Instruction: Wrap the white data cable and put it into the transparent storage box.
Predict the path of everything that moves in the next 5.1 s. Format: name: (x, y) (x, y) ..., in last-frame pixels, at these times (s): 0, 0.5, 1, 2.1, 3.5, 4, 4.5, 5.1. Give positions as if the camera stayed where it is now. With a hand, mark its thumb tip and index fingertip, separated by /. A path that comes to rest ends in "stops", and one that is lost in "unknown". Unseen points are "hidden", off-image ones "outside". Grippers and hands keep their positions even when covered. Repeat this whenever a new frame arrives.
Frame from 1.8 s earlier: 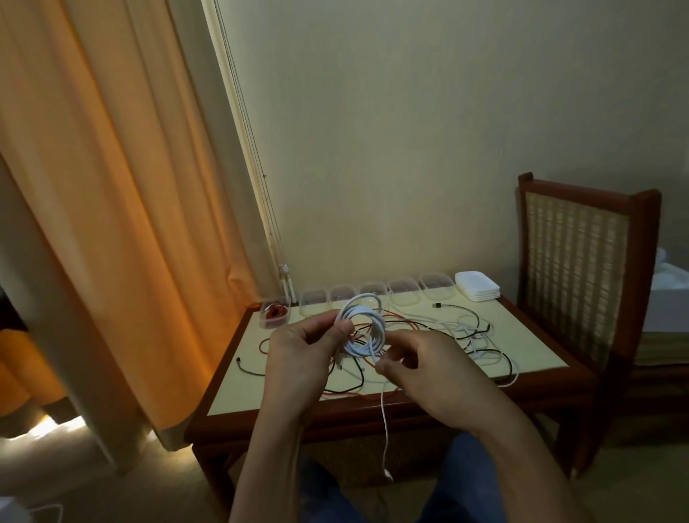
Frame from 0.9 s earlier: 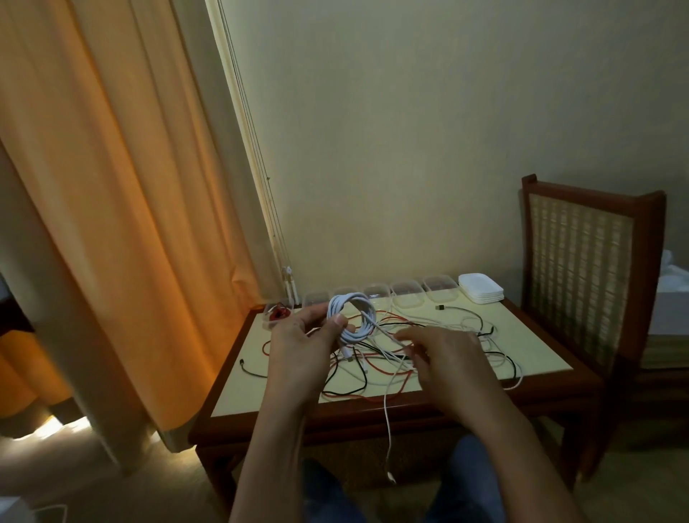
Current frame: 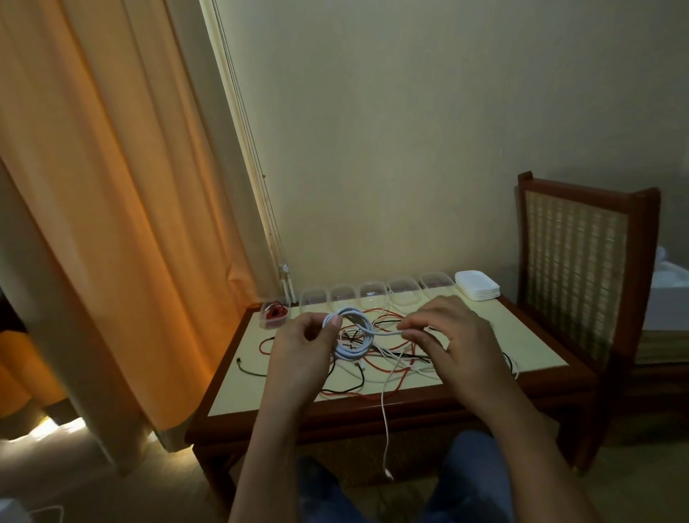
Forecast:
white data cable: (351, 332) (349, 331) (349, 332) (377, 327) (378, 326) (378, 324) (387, 330) (373, 329)
left hand: (334, 311)/(342, 318) (332, 328)/(340, 337) (332, 321)/(336, 328) (358, 323)/(367, 327) (357, 327)/(365, 321) (360, 323)/(368, 320) (366, 326)/(378, 320) (366, 323)/(370, 309)
right hand: (403, 328)/(399, 327) (431, 320)/(427, 312) (432, 337)/(425, 283) (417, 315)/(414, 308) (400, 322)/(380, 320) (376, 332)/(362, 327) (370, 337)/(368, 332) (394, 316)/(392, 309)

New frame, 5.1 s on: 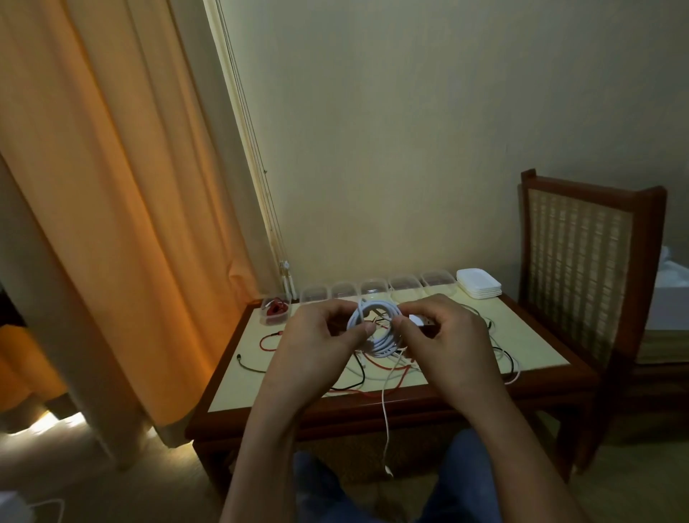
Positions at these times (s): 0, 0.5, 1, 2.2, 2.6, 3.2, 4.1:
white data cable: (376, 327) (374, 322) (379, 311) (342, 302) (345, 287) (339, 264) (341, 266)
left hand: (369, 321)/(373, 306) (356, 322)/(364, 311) (366, 318)/(370, 312) (338, 303)/(307, 294) (343, 292)/(343, 280) (336, 269)/(336, 257) (334, 267)/(341, 259)
right hand: (397, 314)/(396, 307) (416, 307)/(411, 298) (397, 320)/(403, 299) (357, 293)/(356, 283) (361, 276)/(357, 268) (341, 260)/(342, 246) (355, 260)/(348, 250)

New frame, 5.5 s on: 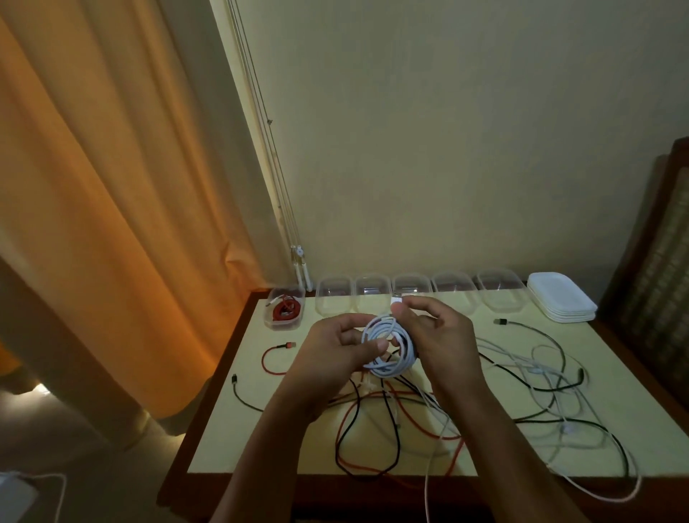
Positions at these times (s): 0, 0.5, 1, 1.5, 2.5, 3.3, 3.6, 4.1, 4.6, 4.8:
white data cable: (389, 345) (383, 342) (389, 342) (397, 329) (387, 349) (391, 348) (389, 351) (390, 351) (389, 345) (391, 353)
left hand: (381, 339)/(384, 322) (370, 327)/(384, 341) (372, 317)/(378, 318) (337, 308)/(358, 314) (365, 330)/(383, 330) (380, 340)/(388, 338) (378, 341)/(386, 333) (382, 345)/(382, 351) (373, 343)/(357, 320) (388, 350)/(372, 319)
right hand: (397, 304)/(396, 302) (383, 328)/(378, 316) (394, 329)/(386, 315) (413, 320)/(406, 308) (395, 334)/(387, 323) (396, 330)/(388, 318) (394, 333)/(382, 325) (397, 329)/(385, 320) (396, 327)/(385, 321) (396, 335)/(383, 329)

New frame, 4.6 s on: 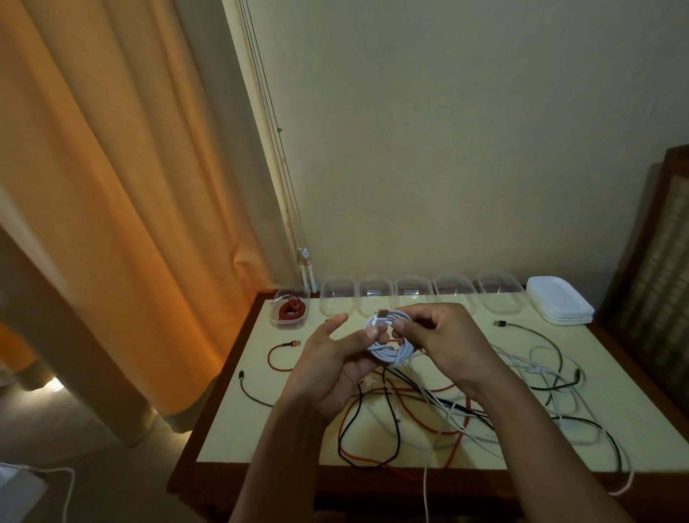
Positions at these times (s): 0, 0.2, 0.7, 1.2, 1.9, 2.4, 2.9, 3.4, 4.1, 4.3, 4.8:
white data cable: (390, 336) (391, 344) (389, 338) (398, 323) (384, 328) (371, 322) (383, 333) (385, 323) (334, 284) (333, 284) (337, 293)
left hand: (374, 334)/(360, 313) (388, 341)/(373, 312) (359, 315)/(365, 313) (381, 317)/(380, 313) (372, 327)/(372, 314) (360, 307)/(351, 301) (349, 312)/(343, 311) (350, 305)/(342, 302) (327, 284)/(326, 281) (327, 286)/(326, 283) (328, 291)/(332, 292)
right hand: (396, 320)/(386, 314) (396, 327)/(384, 322) (401, 333)/(391, 321) (407, 316)/(406, 295) (399, 316)/(392, 315) (381, 316)/(372, 304) (397, 329)/(387, 320) (399, 319)/(393, 309) (341, 278)/(345, 276) (338, 280)/(343, 277) (343, 287)/(344, 285)

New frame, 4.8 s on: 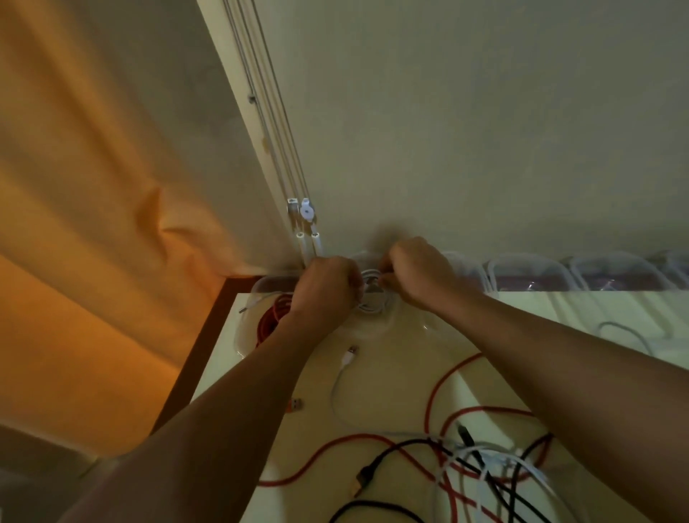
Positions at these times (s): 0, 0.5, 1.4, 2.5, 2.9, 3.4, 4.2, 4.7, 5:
white data cable: (371, 291) (372, 294) (378, 309) stops
left hand: (354, 284)/(362, 288) (350, 282)/(354, 285) (394, 421)/(409, 423) unknown
right hand: (383, 276)/(384, 270) (390, 276)/(389, 271) (486, 420)/(470, 365) unknown

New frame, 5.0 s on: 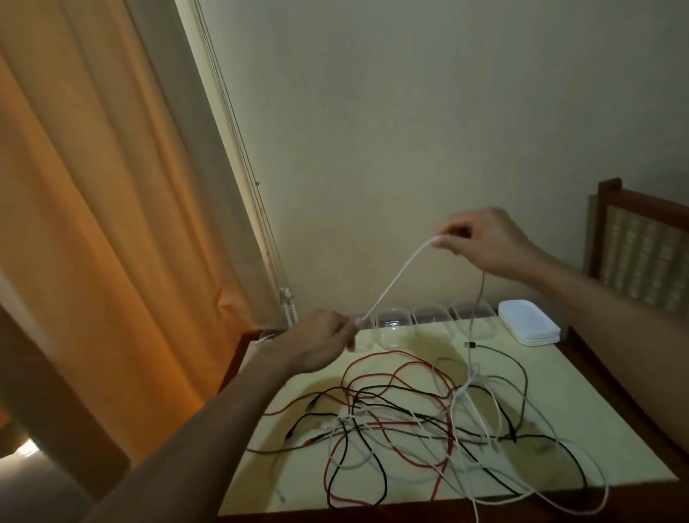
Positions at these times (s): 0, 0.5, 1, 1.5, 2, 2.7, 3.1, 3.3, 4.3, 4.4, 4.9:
white data cable: (409, 262) (372, 216) (365, 276) (366, 249) (376, 144) (384, 122) (367, 82) (359, 88) (319, 264) (319, 274) (453, 355)
left hand: (362, 317)/(352, 348) (315, 197)/(322, 219) (345, 251)/(336, 267) (284, 189)/(282, 221) (286, 219)/(282, 252) (290, 241)/(292, 272) (317, 248)/(319, 279) (328, 255)/(331, 284) (210, 212)/(223, 195) (217, 207)/(235, 200) (372, 416)/(379, 446)
right hand: (434, 241)/(434, 242) (408, 228)/(406, 237) (392, 286)/(389, 301) (423, 306)/(428, 318) (457, 194)/(456, 203) (453, 110)/(452, 123) (419, 77)/(422, 90) (403, 91)/(409, 101) (403, 291)/(406, 305) (399, 301)/(403, 315) (542, 306)/(536, 286)

